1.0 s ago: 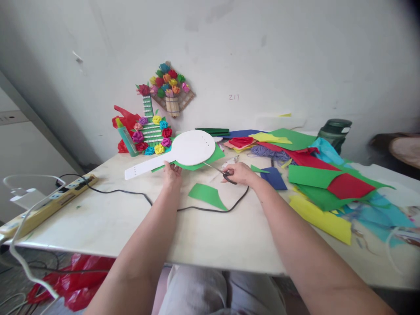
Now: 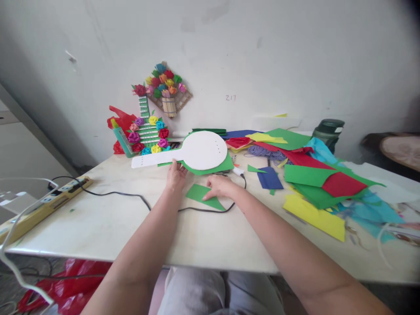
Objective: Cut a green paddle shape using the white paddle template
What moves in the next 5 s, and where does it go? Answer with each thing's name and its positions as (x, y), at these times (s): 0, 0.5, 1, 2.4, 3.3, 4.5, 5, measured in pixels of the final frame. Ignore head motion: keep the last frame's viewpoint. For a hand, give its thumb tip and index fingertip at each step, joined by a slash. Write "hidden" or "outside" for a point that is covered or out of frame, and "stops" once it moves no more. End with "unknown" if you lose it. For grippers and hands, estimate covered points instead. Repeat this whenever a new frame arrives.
white paddle template with green paper layer: (197, 153) (198, 153) (198, 151) (202, 145) (181, 145) (201, 150) (203, 147)
black-handled scissors: hidden hidden hidden hidden (219, 177) (234, 158) (235, 156)
larger green paper offcut: (204, 196) (205, 195) (215, 174) (306, 166) stops
left hand: (175, 159)/(179, 157) (177, 159)/(180, 158) (177, 159)/(181, 158) (196, 161)/(195, 157) (182, 160)/(180, 157) (192, 163)/(191, 159) (195, 163)/(196, 160)
right hand: (204, 200)/(207, 189) (203, 199)/(208, 191) (213, 174)/(223, 172) (223, 158)/(224, 159) (225, 176)/(219, 173) (226, 157)/(231, 159) (226, 159)/(232, 157)

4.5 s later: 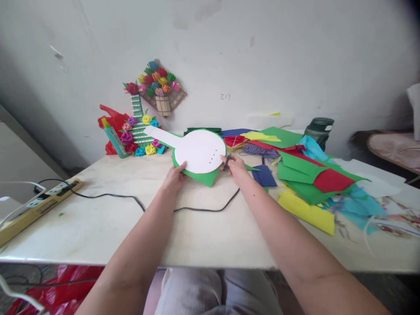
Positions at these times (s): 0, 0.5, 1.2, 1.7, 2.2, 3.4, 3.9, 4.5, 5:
white paddle template with green paper layer: (195, 150) (197, 146) (183, 145) (184, 145) (195, 147) (199, 148) (199, 148) (198, 154) (198, 150)
black-handled scissors: (228, 157) (230, 155) (228, 159) (233, 172) (222, 179) (215, 180) stops
left hand: (186, 163)/(185, 159) (190, 162)/(190, 160) (180, 161)/(179, 157) (178, 161)/(177, 157) (185, 163)/(185, 160) (186, 163)/(186, 161) stops
right hand: (221, 156)/(226, 158) (221, 158)/(227, 156) (220, 158)/(224, 162) (227, 177)/(228, 180) (217, 185)/(221, 185) (213, 187)/(216, 185) (209, 187)/(213, 187) (213, 188)/(215, 185) (212, 187)/(215, 186)

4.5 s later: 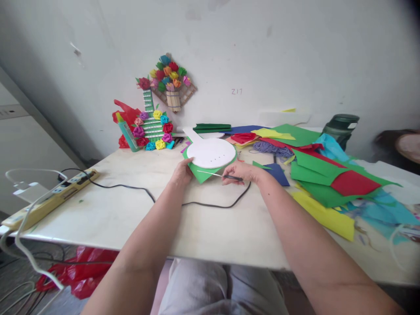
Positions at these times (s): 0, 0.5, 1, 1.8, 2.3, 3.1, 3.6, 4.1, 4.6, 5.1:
white paddle template with green paper layer: (208, 150) (208, 145) (207, 145) (206, 148) (204, 144) (203, 143) (204, 144) (204, 144) (201, 144) (205, 144)

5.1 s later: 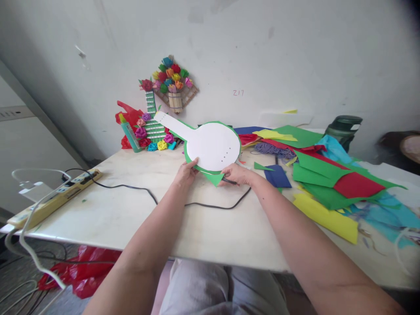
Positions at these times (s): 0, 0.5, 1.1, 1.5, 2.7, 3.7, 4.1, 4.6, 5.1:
white paddle template with green paper layer: (207, 145) (205, 143) (182, 138) (188, 139) (197, 140) (204, 142) (209, 144) (210, 163) (212, 158)
black-handled scissors: (223, 179) (219, 178) (225, 172) (243, 159) (274, 167) stops
small triangular green paper offcut: (213, 179) (208, 186) (208, 186) (208, 186) (210, 186) hidden hidden hidden hidden
left hand: (198, 160)/(197, 156) (197, 159)/(196, 156) (183, 155)/(180, 152) (188, 155)/(185, 153) (193, 156)/(191, 153) (197, 158)/(196, 155) (197, 157)/(197, 155) (191, 154)/(193, 150) unknown
right hand: (219, 185)/(220, 183) (218, 186)/(219, 183) (221, 179)/(224, 177) (242, 159)/(242, 157) (209, 194)/(214, 188) (240, 148)/(241, 154) (234, 155)/(236, 157) (244, 147)/(240, 151) (244, 153)/(244, 147)

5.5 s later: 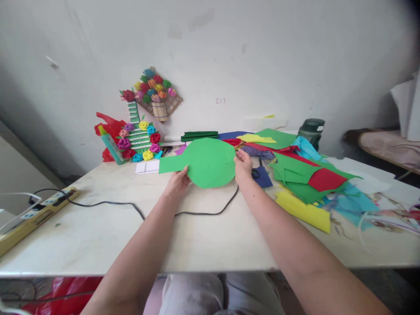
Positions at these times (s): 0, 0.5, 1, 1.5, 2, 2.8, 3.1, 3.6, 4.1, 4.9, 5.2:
white paddle template with green paper layer: (202, 163) (202, 174) (202, 165) (204, 170) (205, 182) (206, 184) (200, 164) (204, 156) (209, 146) (218, 150) (216, 151)
left hand: (188, 168)/(188, 165) (184, 167)/(183, 166) (190, 171)/(190, 168) (186, 167)/(190, 168) (182, 166)/(187, 167) (177, 166)/(177, 168) (169, 163)/(170, 168) (169, 164)/(174, 165) (170, 164)/(169, 162) (169, 163)/(181, 167) (189, 176)/(188, 177)
right hand: (234, 157)/(237, 149) (221, 164)/(222, 164) (222, 163)/(221, 162) (222, 164)/(221, 162) (221, 169)/(218, 166) (222, 169)/(219, 166) (227, 156)/(220, 155) (222, 160)/(224, 153) (223, 155)/(223, 149) (232, 157)/(233, 151) (232, 155)/(231, 152)

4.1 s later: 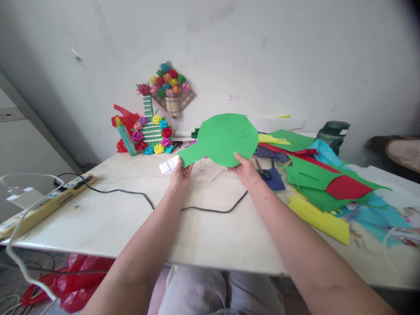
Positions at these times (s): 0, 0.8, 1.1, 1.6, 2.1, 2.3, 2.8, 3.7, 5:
white paddle template with green paper layer: (221, 143) (230, 148) (228, 149) (220, 137) (221, 142) (221, 141) (216, 135) (214, 137) (210, 134)
left hand: (180, 159)/(180, 157) (181, 158)/(192, 162) (199, 172)/(198, 173) (206, 166)/(205, 168) (212, 173)/(211, 175) (214, 175)/(214, 177) (213, 171)/(212, 174) (211, 169)/(207, 176) (210, 168)/(205, 175)
right hand: (236, 153)/(236, 147) (245, 156)/(245, 150) (244, 154)/(243, 150) (215, 167)/(216, 170) (213, 173)/(219, 174) stops

